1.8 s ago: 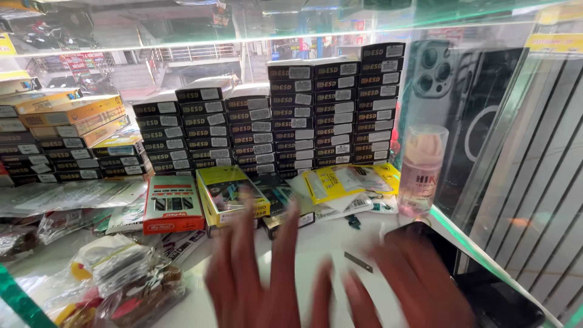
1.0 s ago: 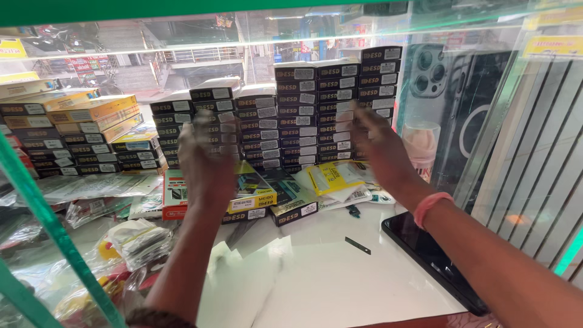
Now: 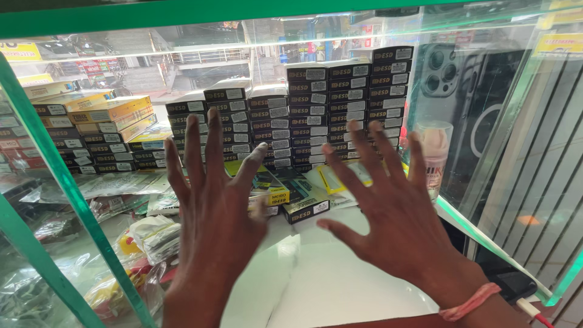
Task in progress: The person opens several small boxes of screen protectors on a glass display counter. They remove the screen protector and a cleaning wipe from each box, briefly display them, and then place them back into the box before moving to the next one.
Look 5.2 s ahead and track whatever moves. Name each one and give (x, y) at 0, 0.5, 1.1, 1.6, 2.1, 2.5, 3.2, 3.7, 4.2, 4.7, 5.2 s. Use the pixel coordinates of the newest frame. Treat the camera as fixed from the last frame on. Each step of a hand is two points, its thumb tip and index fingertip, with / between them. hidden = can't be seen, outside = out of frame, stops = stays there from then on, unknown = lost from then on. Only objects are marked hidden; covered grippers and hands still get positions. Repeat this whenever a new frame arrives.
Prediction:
yellow MEIBO screen protector box: (264, 185) (264, 185) (251, 178) (272, 177) (329, 216) (333, 222) (323, 222) (310, 212) (320, 231) (333, 237) (329, 230)
left hand: (266, 199)/(257, 149) (290, 227)/(289, 212) (256, 214)/(248, 174) (257, 213)/(264, 178) (301, 247)/(309, 221) (315, 252)/(303, 217) (306, 236)/(290, 203) (260, 213)/(250, 205) (293, 255)/(286, 222) (317, 268)/(315, 236) (322, 245)/(297, 241)
right hand: (322, 225)/(329, 148) (330, 254)/(352, 259) (324, 267)/(348, 276) (325, 264)/(346, 267) (361, 259)/(352, 189) (359, 261)/(342, 207) (341, 250)/(351, 208) (342, 235)/(365, 189) (355, 247)/(357, 210) (336, 267)/(331, 224) (325, 272)/(331, 196)

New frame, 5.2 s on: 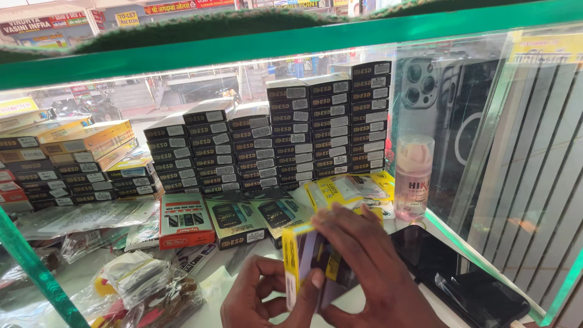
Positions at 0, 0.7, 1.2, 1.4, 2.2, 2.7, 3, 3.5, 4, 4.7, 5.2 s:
yellow MEIBO screen protector box: (321, 258) (328, 261) (330, 264) (327, 263) (330, 264) (330, 266) (330, 265) (334, 269) stops
left hand: (315, 272)/(289, 267) (295, 268)/(285, 256) (289, 269)/(283, 261) (285, 266)/(273, 262) (287, 269)/(292, 265) (277, 272)/(288, 268) (261, 273)/(262, 257) (273, 286)/(271, 271) (288, 306)/(290, 288) (285, 303)/(283, 284) (281, 312)/(289, 281)
right hand: (319, 304)/(320, 223) (317, 301)/(296, 235) (313, 322)/(287, 242) (310, 327)/(285, 245) outside/(287, 246) outside/(289, 245) outside/(279, 244) (330, 315)/(294, 264) (334, 318)/(296, 266) stops

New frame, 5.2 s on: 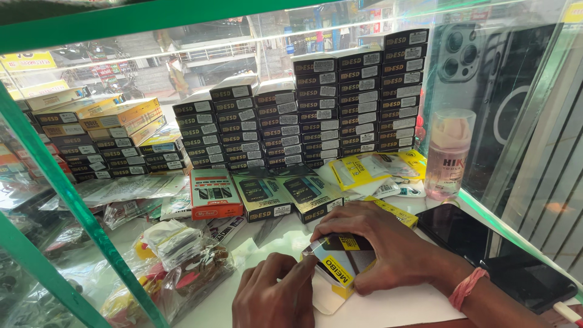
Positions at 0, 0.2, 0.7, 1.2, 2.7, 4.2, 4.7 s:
yellow MEIBO screen protector box: (358, 245) (356, 246) (358, 248) (359, 247) (356, 234) (348, 278) (348, 278)
white translucent sleeve: hidden hidden (312, 255) (296, 275) (246, 266) (302, 216) (318, 199)
black screen protector with yellow label: hidden hidden hidden hidden (249, 266) (304, 216) (318, 199)
left hand: (303, 284)/(312, 255) (303, 282)/(314, 255) (305, 279)/(313, 267) (269, 282)/(275, 272) (193, 282)/(168, 265) (254, 229)/(254, 228) (261, 209)/(263, 203)
right hand: (359, 289)/(317, 239) (359, 291)/(316, 240) (360, 292)/(315, 238) (357, 283)/(313, 230) (351, 275)/(312, 219) (354, 208)/(377, 217) (353, 188)/(370, 156)

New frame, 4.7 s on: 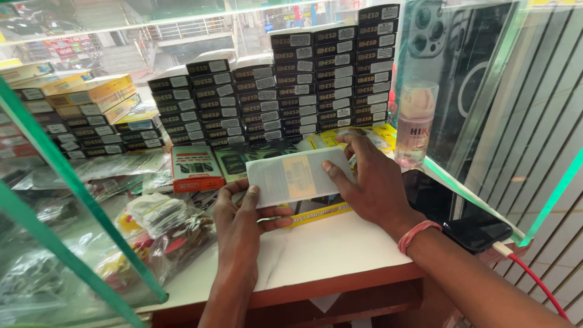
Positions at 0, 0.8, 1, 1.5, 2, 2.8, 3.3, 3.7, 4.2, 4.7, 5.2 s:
white translucent sleeve: (300, 177) (301, 165) (304, 165) (298, 214) (314, 219) (320, 222) (333, 233) (323, 242) (357, 273) (361, 280) (364, 270)
black screen protector with yellow label: (300, 177) (301, 165) (304, 165) (298, 214) (312, 217) (312, 215) (322, 226) (292, 225) (329, 248) (329, 260) (304, 232)
left hand: (253, 187)/(254, 184) (272, 168)/(275, 167) (278, 165)/(276, 168) (273, 198)/(270, 187) (281, 200)/(289, 202) (302, 212)/(301, 218) (296, 207)/(301, 213) (235, 201)/(256, 201) (296, 209)/(298, 210) (312, 219)/(303, 219) (266, 203)/(268, 204)
right hand: (328, 166)/(340, 141) (330, 162)/(339, 134) (333, 165)/(341, 140) (322, 233)/(323, 236) (335, 226)/(323, 223) (335, 222)/(326, 219) (326, 222)/(322, 214) (336, 236)/(327, 237) (337, 243)/(326, 241) (334, 260)/(324, 255) (342, 234)/(333, 241)

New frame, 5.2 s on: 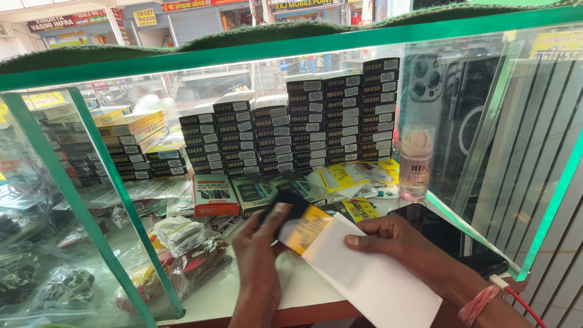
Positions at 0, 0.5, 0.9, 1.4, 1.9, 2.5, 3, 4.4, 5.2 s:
white translucent sleeve: (372, 278) (380, 280) (377, 281) (366, 285) (363, 287) (375, 271) (367, 270) (381, 285) (374, 282)
black screen protector with yellow label: (315, 238) (301, 229) (326, 236) (332, 229) (329, 232) (257, 252) (285, 252) (300, 202) (318, 221)
left hand: (281, 208)/(283, 210) (260, 204)/(268, 203) (291, 204)/(300, 214) (300, 210)/(309, 215) (302, 218)/(310, 222) (251, 220)/(271, 220) (275, 211)/(290, 222) (271, 206)/(268, 213) (287, 206)/(265, 188)
right hand: (351, 241)/(343, 249) (358, 237)/(346, 239) (353, 234)/(341, 235) (354, 231)/(342, 229) (354, 234)/(345, 234) (361, 219)/(351, 231) (360, 222)/(353, 237) (348, 258)/(344, 256) (350, 248)/(344, 254)

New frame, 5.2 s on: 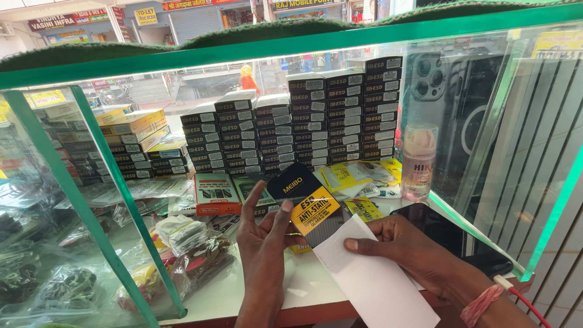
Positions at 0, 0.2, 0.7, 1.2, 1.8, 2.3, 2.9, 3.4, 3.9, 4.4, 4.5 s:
black screen protector with yellow label: (320, 220) (322, 220) (329, 225) (339, 234) (343, 239) (350, 248) (360, 265) (373, 278) (376, 282) (378, 278) (376, 276)
left hand: (289, 204)/(267, 187) (290, 201)/(272, 181) (294, 204)/(281, 183) (294, 202)/(285, 187) (293, 206)/(294, 195) (293, 208)/(302, 203) (300, 210)/(315, 219) (311, 213)/(323, 230) (325, 220)/(330, 233) (332, 225)/(335, 228) (331, 225)/(334, 227)

